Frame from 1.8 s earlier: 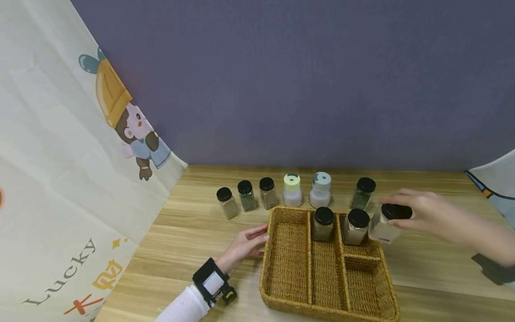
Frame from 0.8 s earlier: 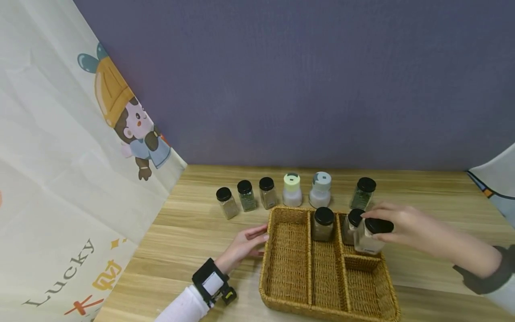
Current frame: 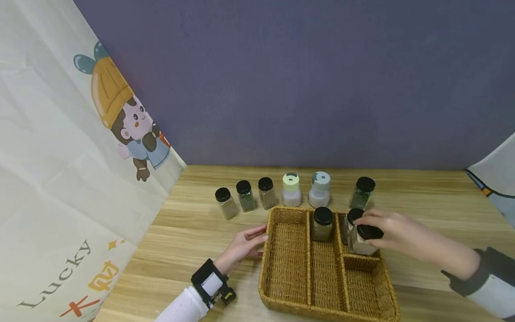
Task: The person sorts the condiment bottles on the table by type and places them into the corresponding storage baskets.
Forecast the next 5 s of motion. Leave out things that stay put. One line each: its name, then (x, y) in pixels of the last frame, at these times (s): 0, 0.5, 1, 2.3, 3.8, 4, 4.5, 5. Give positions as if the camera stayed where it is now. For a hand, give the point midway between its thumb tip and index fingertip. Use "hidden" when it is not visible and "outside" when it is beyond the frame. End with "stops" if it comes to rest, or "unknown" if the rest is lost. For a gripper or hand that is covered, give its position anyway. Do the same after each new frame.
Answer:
right hand: (365, 235) (363, 240) (359, 242) (356, 247) (362, 220) (364, 213) (370, 198) (369, 187)

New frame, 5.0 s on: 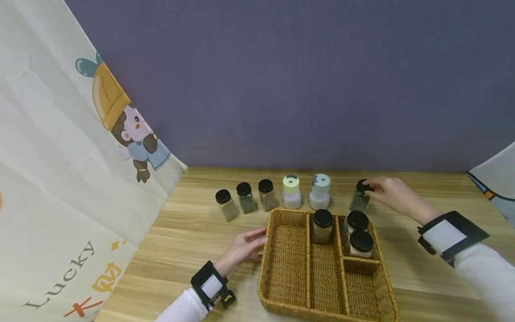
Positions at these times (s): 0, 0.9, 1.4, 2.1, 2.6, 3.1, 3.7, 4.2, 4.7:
large black-lidded jar of green herbs: (361, 196) (362, 196) (362, 196) (362, 197) (362, 197) (366, 194) (373, 194) (380, 195) (382, 199)
right hand: (369, 189) (364, 181) (362, 186) (363, 188) (364, 186) (367, 182) (374, 181) (380, 182) (383, 186)

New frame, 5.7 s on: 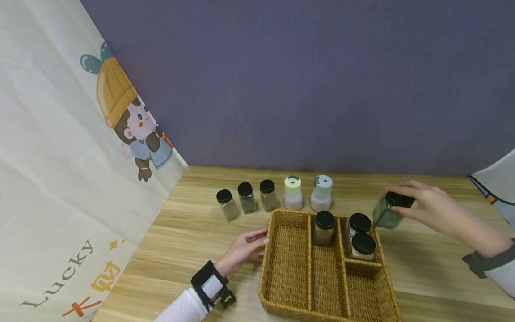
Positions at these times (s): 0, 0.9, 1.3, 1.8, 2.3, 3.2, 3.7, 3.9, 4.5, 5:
large black-lidded jar of green herbs: (393, 210) (400, 225) (402, 237) (401, 255) (395, 269) (375, 274) (369, 275) (368, 275) (365, 278) (364, 278)
right hand: (395, 199) (397, 219) (400, 233) (402, 253) (393, 268) (374, 275) (368, 274) (367, 274) (363, 277) (361, 277)

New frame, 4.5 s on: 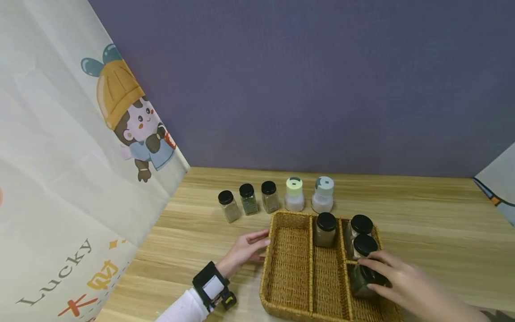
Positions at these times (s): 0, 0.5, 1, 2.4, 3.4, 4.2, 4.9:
right hand: (365, 278) (364, 279) (363, 280) (363, 280) (393, 243) (393, 246) (391, 256)

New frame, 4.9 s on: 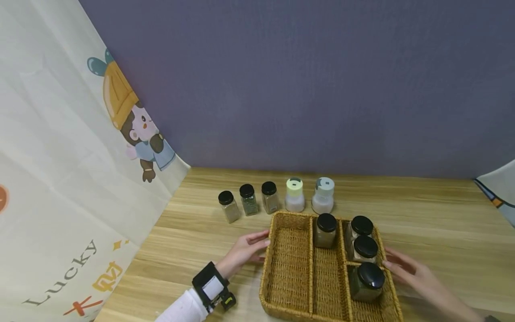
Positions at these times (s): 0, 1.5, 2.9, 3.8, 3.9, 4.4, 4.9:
left hand: (272, 239) (267, 240) (241, 208) (236, 197) stops

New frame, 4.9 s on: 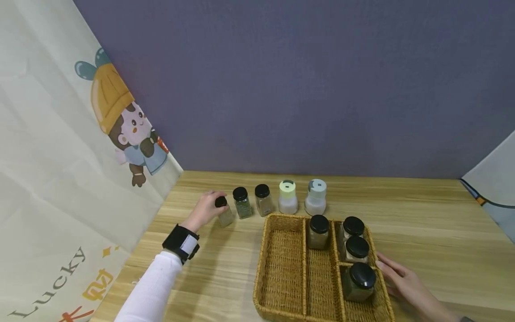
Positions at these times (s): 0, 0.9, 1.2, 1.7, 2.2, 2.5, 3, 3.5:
small black-lidded jar of beige spice: (224, 211) (231, 208) (234, 209) (246, 210) (262, 211) (274, 217) (291, 224) (310, 230)
left hand: (228, 202) (238, 200) (241, 200) (254, 200) (272, 204) (286, 210) (305, 219) (323, 227)

